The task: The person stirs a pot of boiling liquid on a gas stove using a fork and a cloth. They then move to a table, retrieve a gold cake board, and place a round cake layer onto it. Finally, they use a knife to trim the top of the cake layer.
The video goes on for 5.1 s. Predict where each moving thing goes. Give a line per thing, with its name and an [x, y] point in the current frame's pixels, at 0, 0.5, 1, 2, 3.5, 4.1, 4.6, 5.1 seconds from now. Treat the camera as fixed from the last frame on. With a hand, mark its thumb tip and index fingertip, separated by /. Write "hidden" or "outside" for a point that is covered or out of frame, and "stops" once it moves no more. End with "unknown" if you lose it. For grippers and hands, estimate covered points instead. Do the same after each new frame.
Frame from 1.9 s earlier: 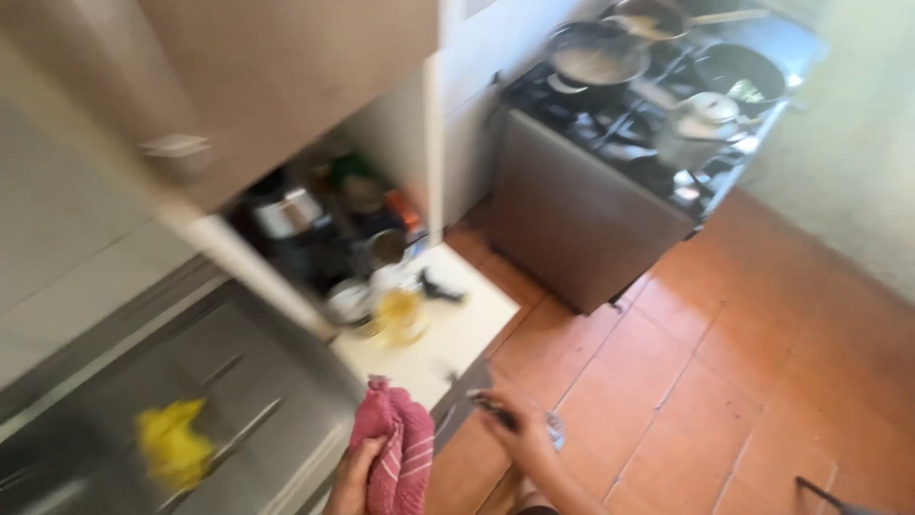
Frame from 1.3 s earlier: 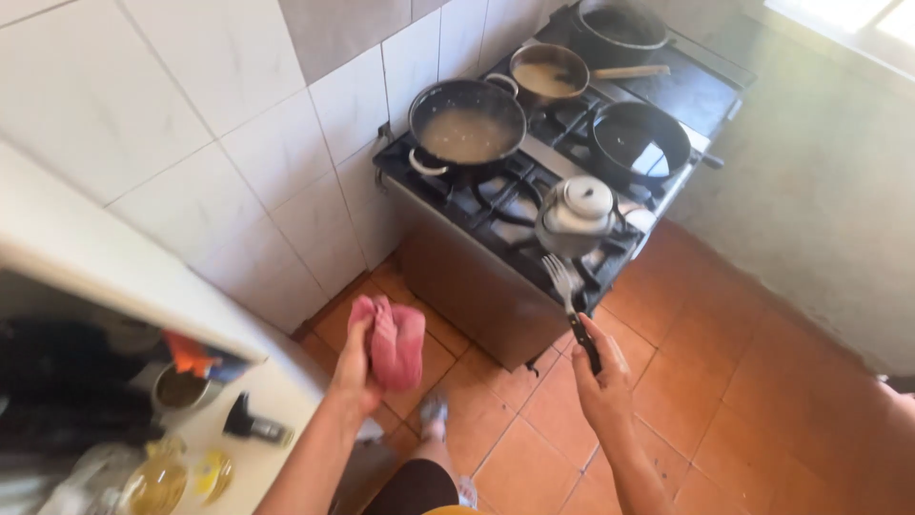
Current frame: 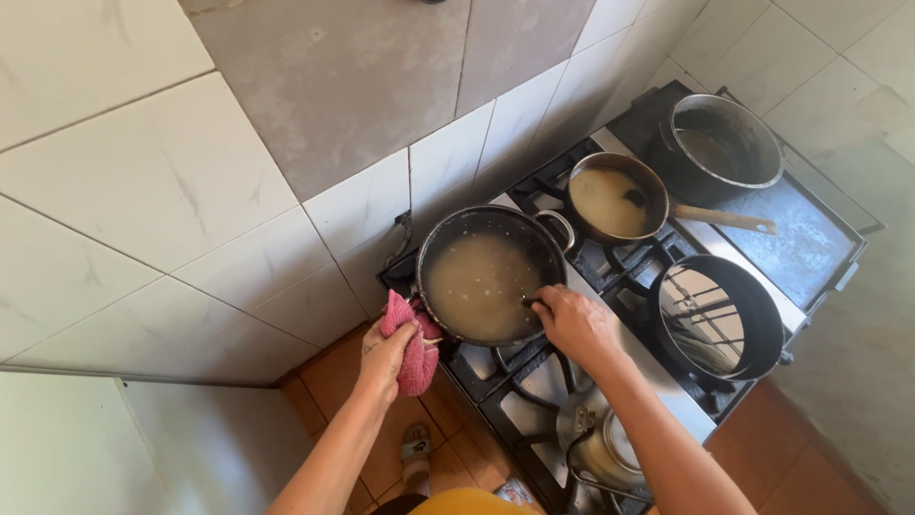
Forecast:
black-handled fork: [528, 300] [498, 286] [513, 272] [501, 318] [490, 300] [524, 277] [505, 300] [496, 312]
right hand: [538, 307]/[537, 303] [514, 293]/[509, 285] [527, 280]/[529, 273] [514, 320]/[511, 314] [513, 306]/[510, 302] [531, 280]/[528, 278] [527, 302]/[522, 299] [517, 315]/[510, 316]

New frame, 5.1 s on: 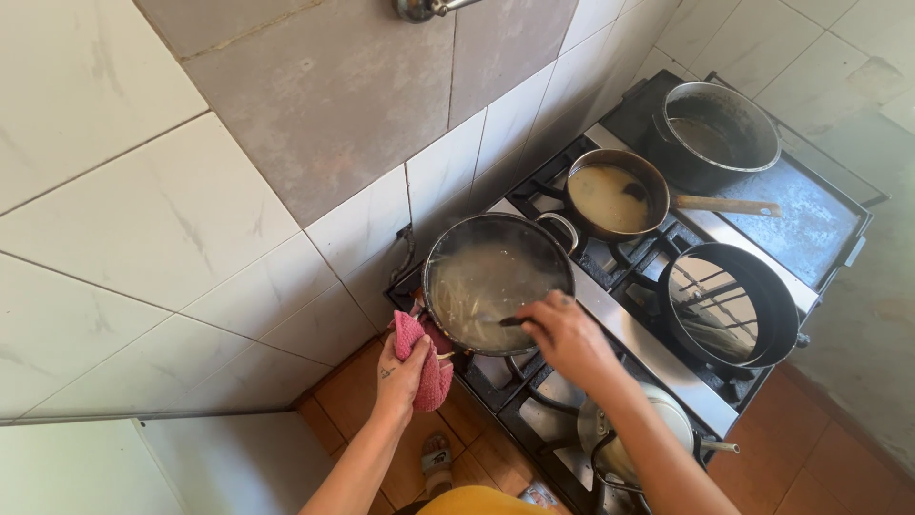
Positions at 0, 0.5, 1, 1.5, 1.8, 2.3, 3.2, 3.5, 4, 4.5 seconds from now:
black-handled fork: [506, 322] [551, 292] [527, 323] [520, 306] [540, 285] [529, 291] [508, 311] [511, 324] [553, 292] [536, 316]
right hand: [527, 323]/[521, 324] [569, 291]/[565, 290] [535, 320]/[535, 321] [551, 307]/[546, 306] [561, 293]/[558, 286] [542, 295]/[541, 292] [521, 308]/[518, 307] [528, 310]/[527, 316] [579, 293]/[576, 289] [553, 313]/[551, 308]

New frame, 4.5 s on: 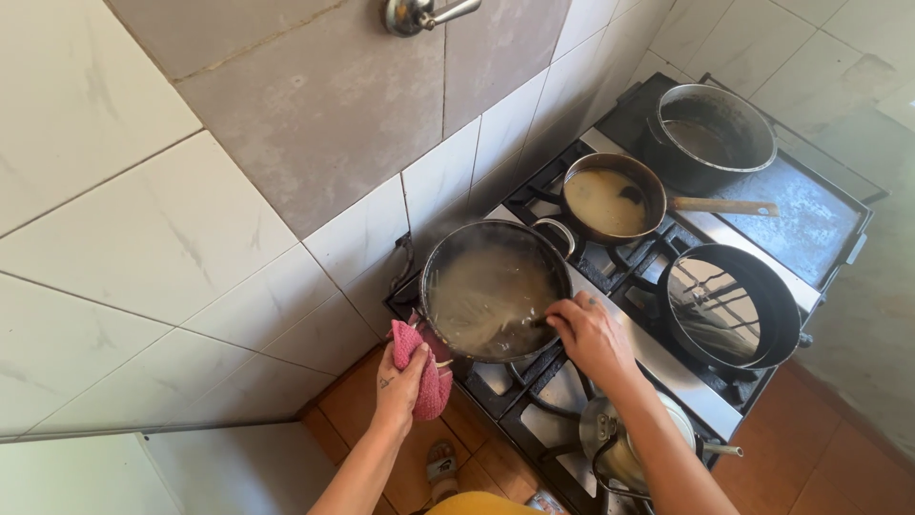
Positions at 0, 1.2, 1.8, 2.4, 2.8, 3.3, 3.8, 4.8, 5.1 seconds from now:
black-handled fork: [535, 322] [529, 304] [493, 304] [518, 274] [505, 312] [523, 301] [541, 300] [511, 301] [516, 282]
right hand: [551, 319]/[550, 314] [555, 303]/[553, 301] [532, 311]/[500, 304] [529, 281]/[533, 270] [518, 308]/[519, 308] [541, 312]/[542, 301] [552, 305]/[561, 301] [537, 302]/[535, 304] [529, 291]/[529, 280]

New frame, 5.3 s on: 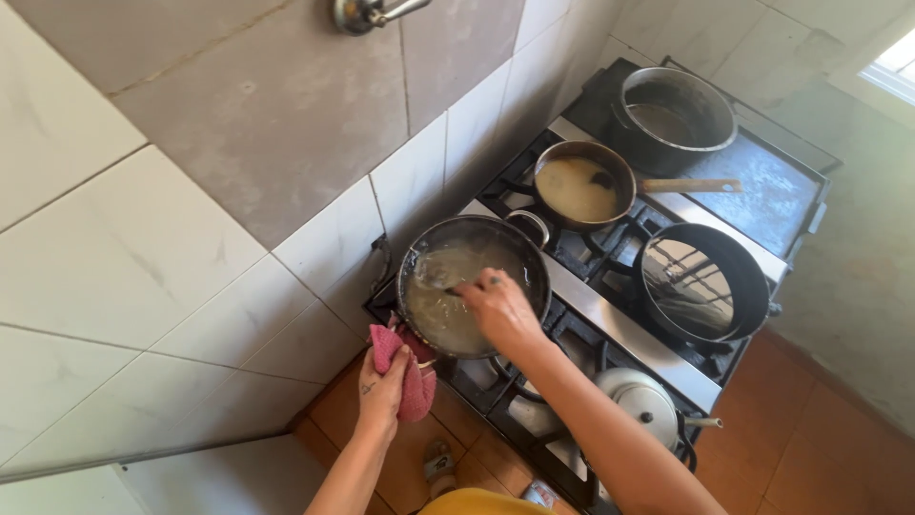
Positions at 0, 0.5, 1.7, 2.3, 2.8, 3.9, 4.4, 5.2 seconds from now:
black-handled fork: [453, 290] [518, 268] [509, 321] [497, 315] [499, 304] [478, 305] [525, 275] [490, 308]
right hand: [471, 296]/[459, 290] [532, 273]/[524, 267] [509, 317]/[520, 316] [504, 308]/[509, 309] [533, 298]/[526, 307] [484, 306]/[499, 304] [527, 283]/[533, 276] [520, 303]/[516, 309]

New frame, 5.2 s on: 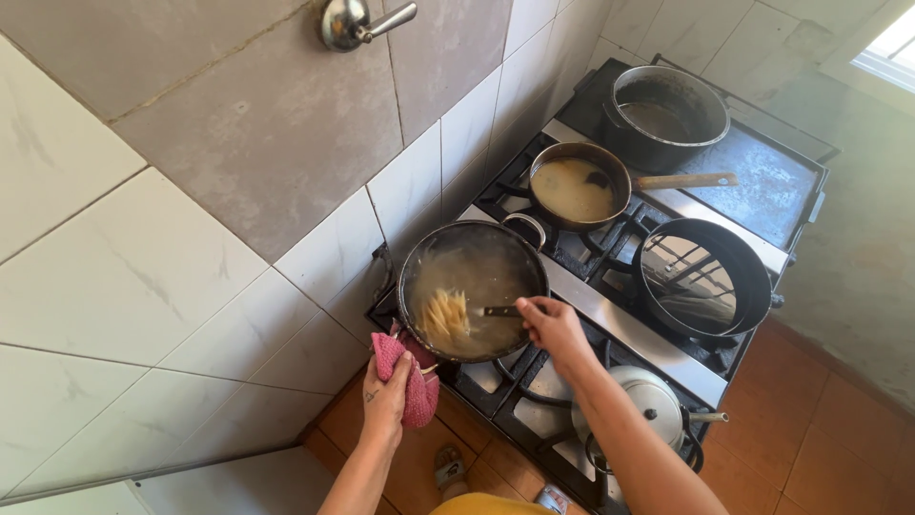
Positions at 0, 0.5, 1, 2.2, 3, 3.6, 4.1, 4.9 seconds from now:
black-handled fork: [489, 310] [518, 289] [473, 304] [499, 330] [522, 288] [536, 285] [494, 336] [499, 314]
right hand: [519, 304]/[515, 311] [528, 292]/[532, 285] [506, 309]/[481, 305] [507, 322]/[507, 323] [555, 284]/[553, 296] [553, 293]/[554, 284] [495, 336]/[507, 333] [506, 317]/[513, 313]

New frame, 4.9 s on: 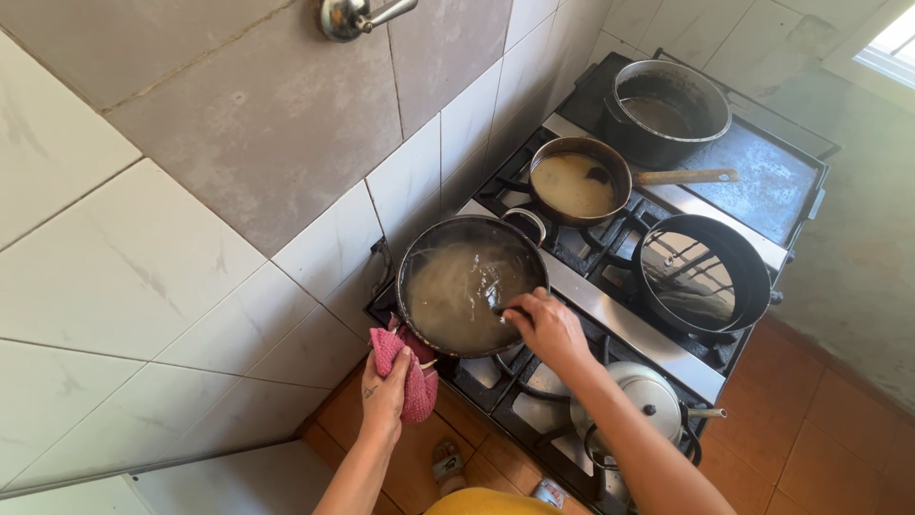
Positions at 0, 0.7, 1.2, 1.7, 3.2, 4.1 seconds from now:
black-handled fork: [499, 310] [497, 300] [522, 269] [485, 245] [513, 287] [497, 327]
right hand: [506, 313]/[512, 309] [530, 288]/[527, 299] [547, 263]/[545, 271] [492, 253]/[492, 240] [523, 290]/[530, 282] [513, 314]/[515, 321]

